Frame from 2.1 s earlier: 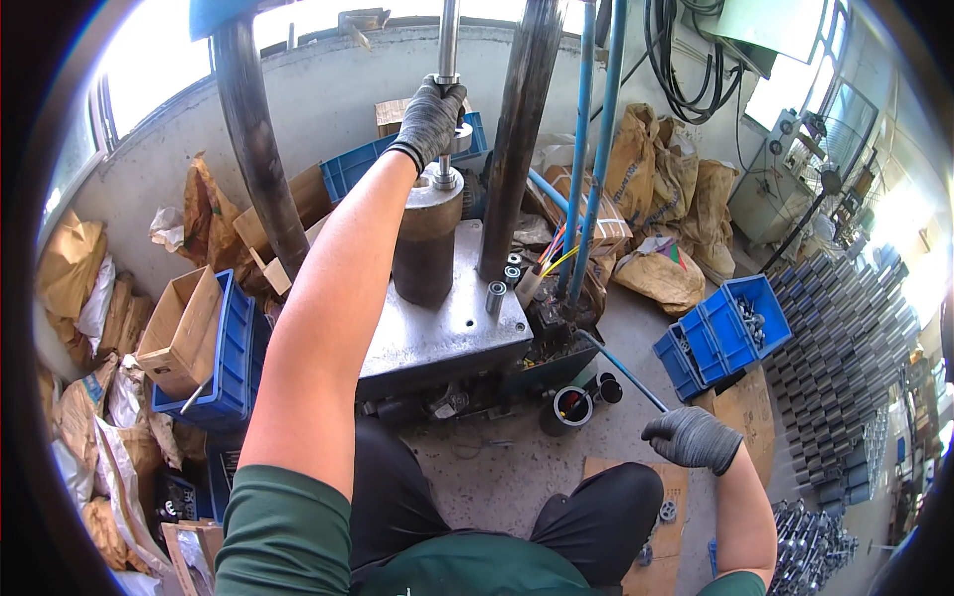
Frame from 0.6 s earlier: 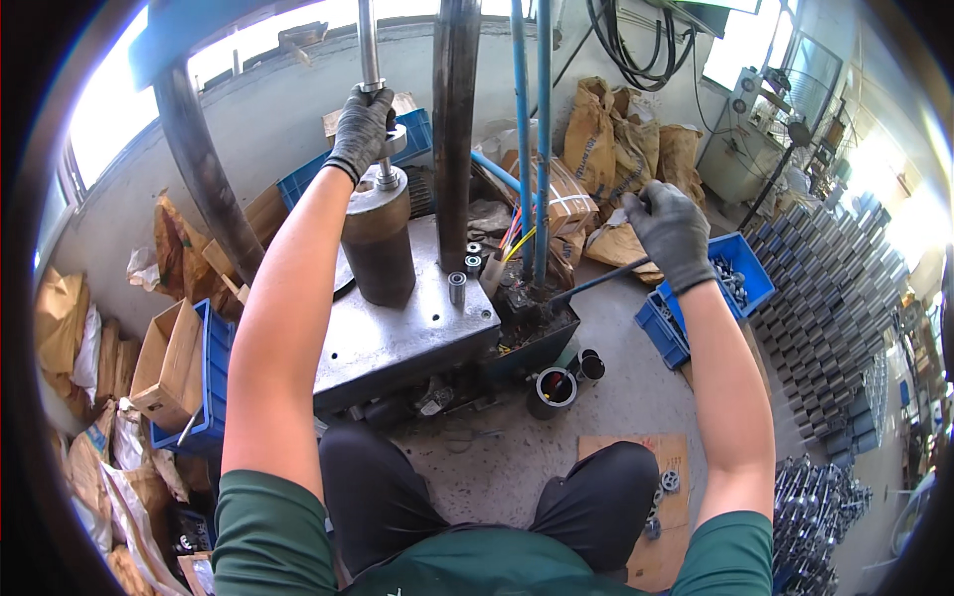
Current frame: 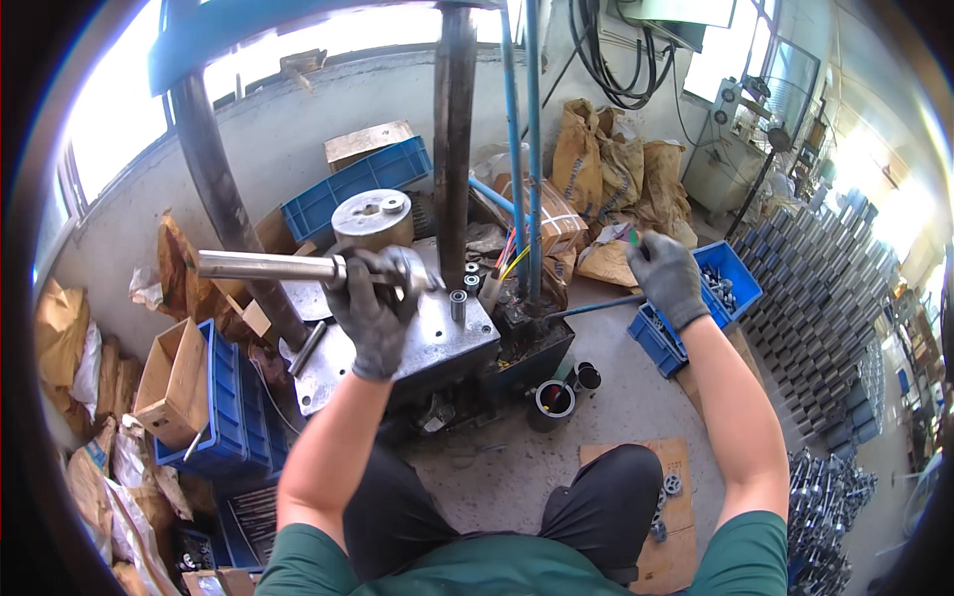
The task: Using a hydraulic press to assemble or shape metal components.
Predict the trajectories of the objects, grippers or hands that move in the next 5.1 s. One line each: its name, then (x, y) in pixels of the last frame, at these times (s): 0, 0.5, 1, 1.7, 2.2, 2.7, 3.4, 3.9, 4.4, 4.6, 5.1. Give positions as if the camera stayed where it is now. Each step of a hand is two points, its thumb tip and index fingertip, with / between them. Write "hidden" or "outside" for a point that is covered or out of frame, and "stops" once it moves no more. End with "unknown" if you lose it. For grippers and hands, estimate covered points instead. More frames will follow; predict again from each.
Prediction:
blue press lever with ball knob: (599, 305) (608, 335) stops
steel shaft with fitted wheel: (391, 274) (435, 372) (483, 407) (543, 368) (542, 372) (540, 381) (539, 377) (700, 442) outside outside outside
long steel tube sleeve: (261, 267) (365, 325) (373, 327) stops
left hand: (360, 259)/(367, 262) (401, 343)/(408, 349) (479, 386)/(482, 373) (508, 398)/(512, 395) (507, 404)/(507, 396) (485, 393)/(482, 391) (512, 411)/(515, 388) (533, 401)/(533, 401) (538, 441)/(543, 437) (541, 442)/(548, 437) (533, 446)/(543, 441)
right hand: (631, 246)/(643, 253) (568, 383)/(568, 372) (503, 406)/(480, 418) (543, 388)/(535, 376) (541, 389)/(531, 375) (548, 387)/(524, 388) (556, 396)/(545, 398) (724, 483)/(717, 470) outside outside outside

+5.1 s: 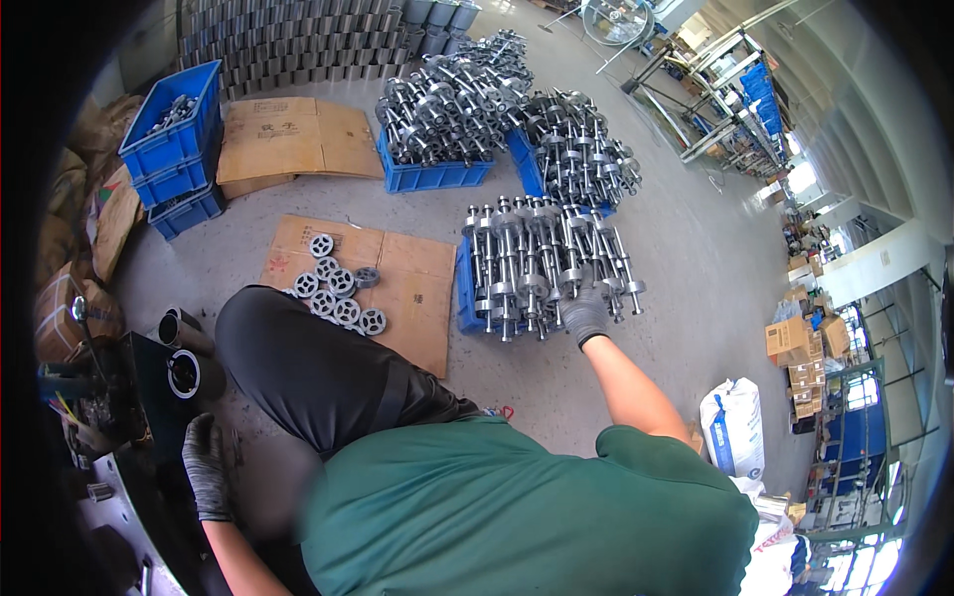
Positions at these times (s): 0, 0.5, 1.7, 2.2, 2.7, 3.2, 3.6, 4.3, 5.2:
left hand: (213, 431)/(209, 417) (217, 428)/(214, 412) outside outside outside outside outside (294, 565)/(288, 566) (246, 508)/(237, 497)
right hand: (567, 290)/(588, 264) (566, 290)/(591, 260) (163, 396)/(162, 413) (178, 357)/(176, 367) (193, 346)/(190, 344) (192, 367)/(192, 363) (184, 369)/(183, 367) (174, 378)/(177, 383) (181, 393)/(182, 382)

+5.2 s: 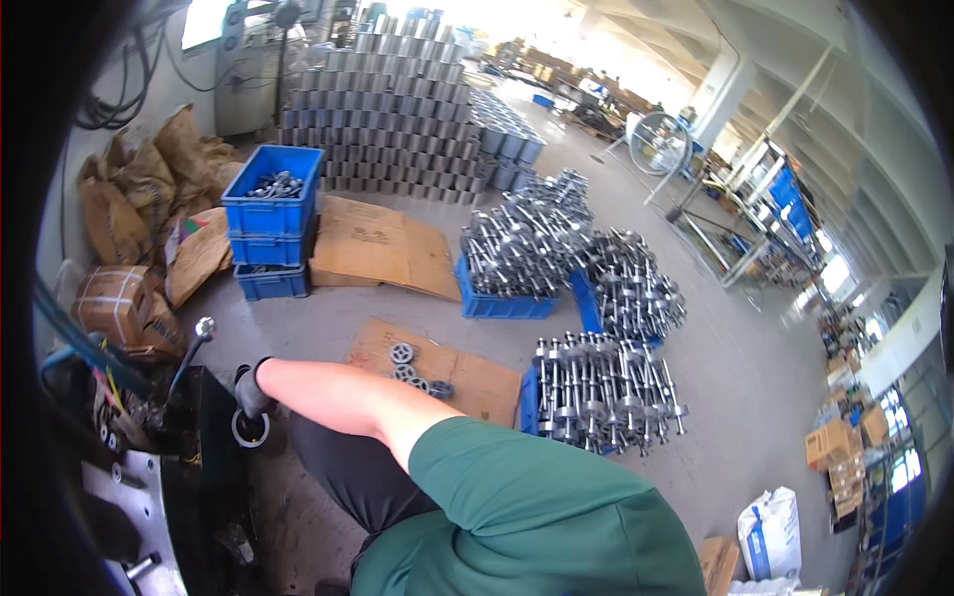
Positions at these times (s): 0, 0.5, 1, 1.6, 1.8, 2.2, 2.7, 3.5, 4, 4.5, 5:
stepped steel shaft: hidden hidden hidden (195, 416) (202, 416) (193, 437) (180, 450) (279, 353) (475, 384) (485, 368) (471, 358)
left hand: (288, 544)/(279, 531) (272, 517)/(264, 500) (213, 476)/(204, 457) (133, 479)/(112, 470) (135, 478)/(114, 471) (131, 451)/(122, 442) (128, 457)/(125, 453) (140, 481)/(137, 475) (138, 489)/(131, 495) stops
right hand: (257, 423)/(259, 414) (207, 511)/(193, 508) (175, 496)/(162, 485) (190, 423)/(192, 432) (197, 422)/(201, 432) (191, 434)/(200, 448) (191, 454)/(199, 458) (274, 375)/(272, 361) (473, 362)/(475, 374) (497, 348)/(493, 360) (468, 332)/(476, 345)

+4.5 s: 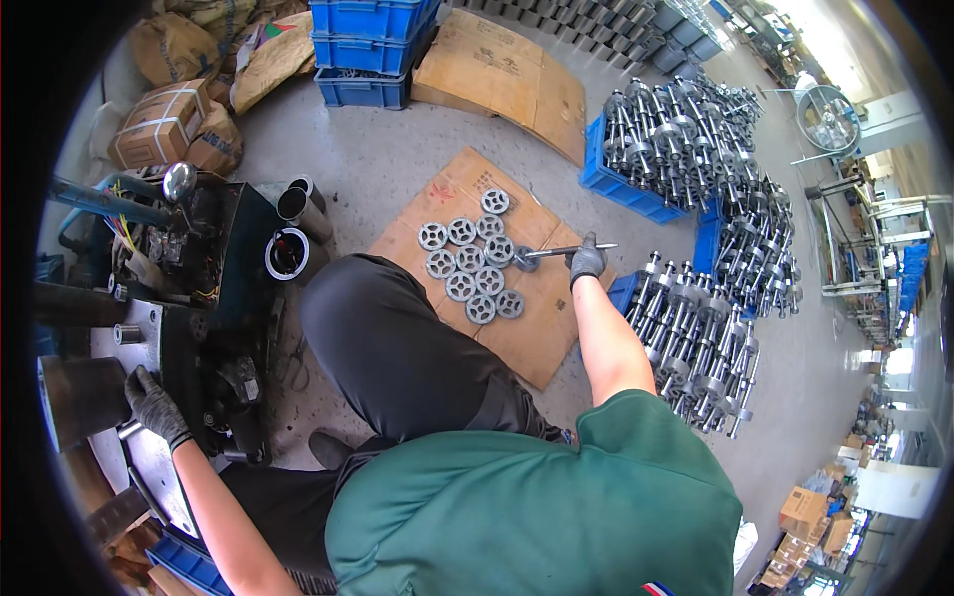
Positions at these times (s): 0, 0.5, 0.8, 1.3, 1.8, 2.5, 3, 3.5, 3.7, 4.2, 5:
blue press lever with ball knob: (185, 201) (185, 201) (185, 201) (185, 201) (185, 201) (185, 201) (185, 201) (185, 201) (185, 201) (176, 227) (182, 217)
stepped steel shaft: (569, 249) (557, 231) (550, 231) (534, 244) (546, 283) (538, 279) (505, 251) (328, 183) (189, 350) (188, 389) (175, 413)
spoked metal wheel: (526, 259) (531, 258) (520, 263) (525, 269) (525, 272) (524, 273) (503, 252) (374, 208) (239, 332) (243, 358) (217, 373)
left hand: (138, 365)/(135, 371) (141, 363)/(135, 369) (138, 377)/(134, 383) (147, 365)/(144, 370) (144, 364)/(140, 369) (149, 374)/(149, 379) (148, 374)/(150, 370) (284, 335)/(265, 318) (234, 349)/(216, 342) (209, 371)/(213, 368) (184, 391)/(190, 383)
right hand: (591, 231)/(582, 243) (564, 201)/(567, 217) (556, 204)/(551, 221) (525, 236)/(529, 242) (547, 284)/(548, 277) (516, 272)/(530, 252) (511, 258)/(510, 248) (353, 221)/(348, 202) (233, 339)/(231, 317) (193, 186)/(194, 160) (205, 205)/(206, 179)

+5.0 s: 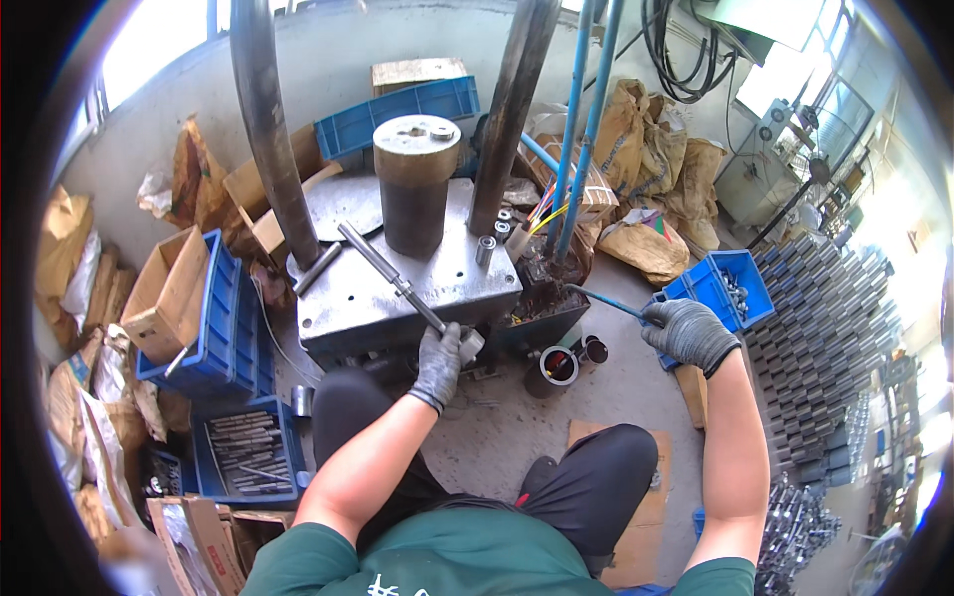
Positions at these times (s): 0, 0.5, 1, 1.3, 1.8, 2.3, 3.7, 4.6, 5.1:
blue press lever with ball knob: (620, 305) (619, 305) (618, 303) (618, 303) (619, 306) (615, 336) (615, 334) (638, 264) (618, 331)
long steel tube sleeve: (368, 252) (303, 49) (409, 0) outside (410, 14) (416, 12) (416, 12) (389, 25) hidden
stepped steel shaft: (425, 310) (373, 134) (400, 73) (408, 73) (411, 81) (415, 78) (414, 78) (386, 78) hidden
spoked metal wheel: (467, 346) (409, 169) (401, 129) (413, 123) (418, 125) (422, 125) (420, 124) (407, 117) hidden
left hand: (456, 322)/(456, 323) (404, 148)/(403, 141) (410, 102)/(403, 100) (421, 101)/(415, 99) (431, 96)/(422, 98) (428, 91)/(426, 95) (425, 88)/(422, 90) (391, 85)/(397, 92) (381, 86)/(386, 89)
right hand: (648, 332)/(651, 318) (647, 329)/(649, 318) (643, 327)/(646, 318) (644, 333)/(646, 320) (644, 354)/(637, 333) (632, 404)/(634, 400) (632, 389)/(642, 393) (676, 196)/(678, 193) (628, 397)/(620, 394)

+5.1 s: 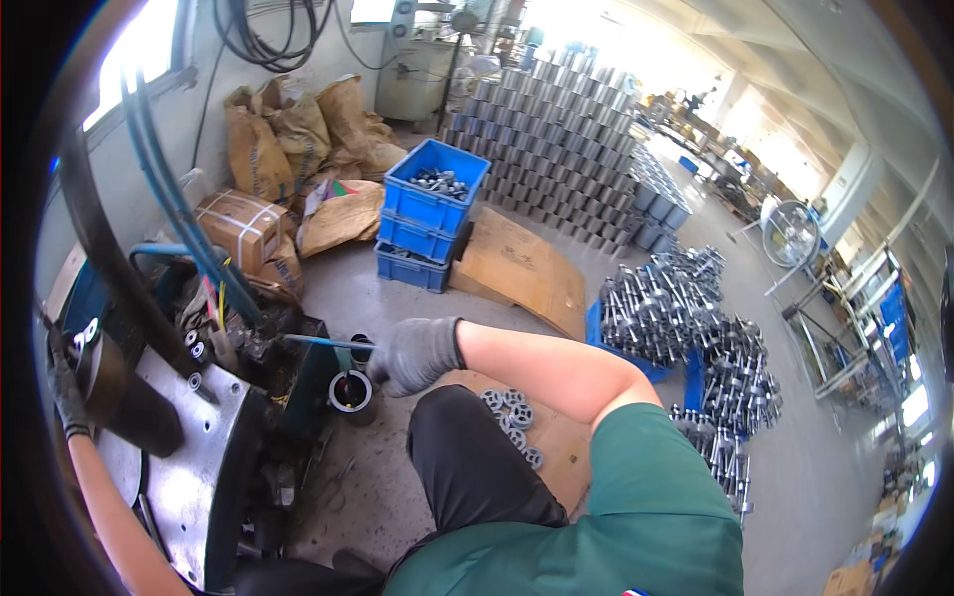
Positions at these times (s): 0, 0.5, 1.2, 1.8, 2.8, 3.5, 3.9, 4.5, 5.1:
blue press lever with ball knob: (334, 343) (302, 345) (325, 346) (322, 346) (273, 287) (280, 275) (291, 272) (313, 303) (322, 324)
right hand: (391, 388)/(387, 388) (359, 382)/(348, 374) (398, 370)/(389, 368) (394, 369)/(380, 364) (258, 182)/(265, 182) (265, 173)/(272, 168) (282, 183)/(288, 181) (338, 240)/(342, 235) (280, 486)/(263, 471)

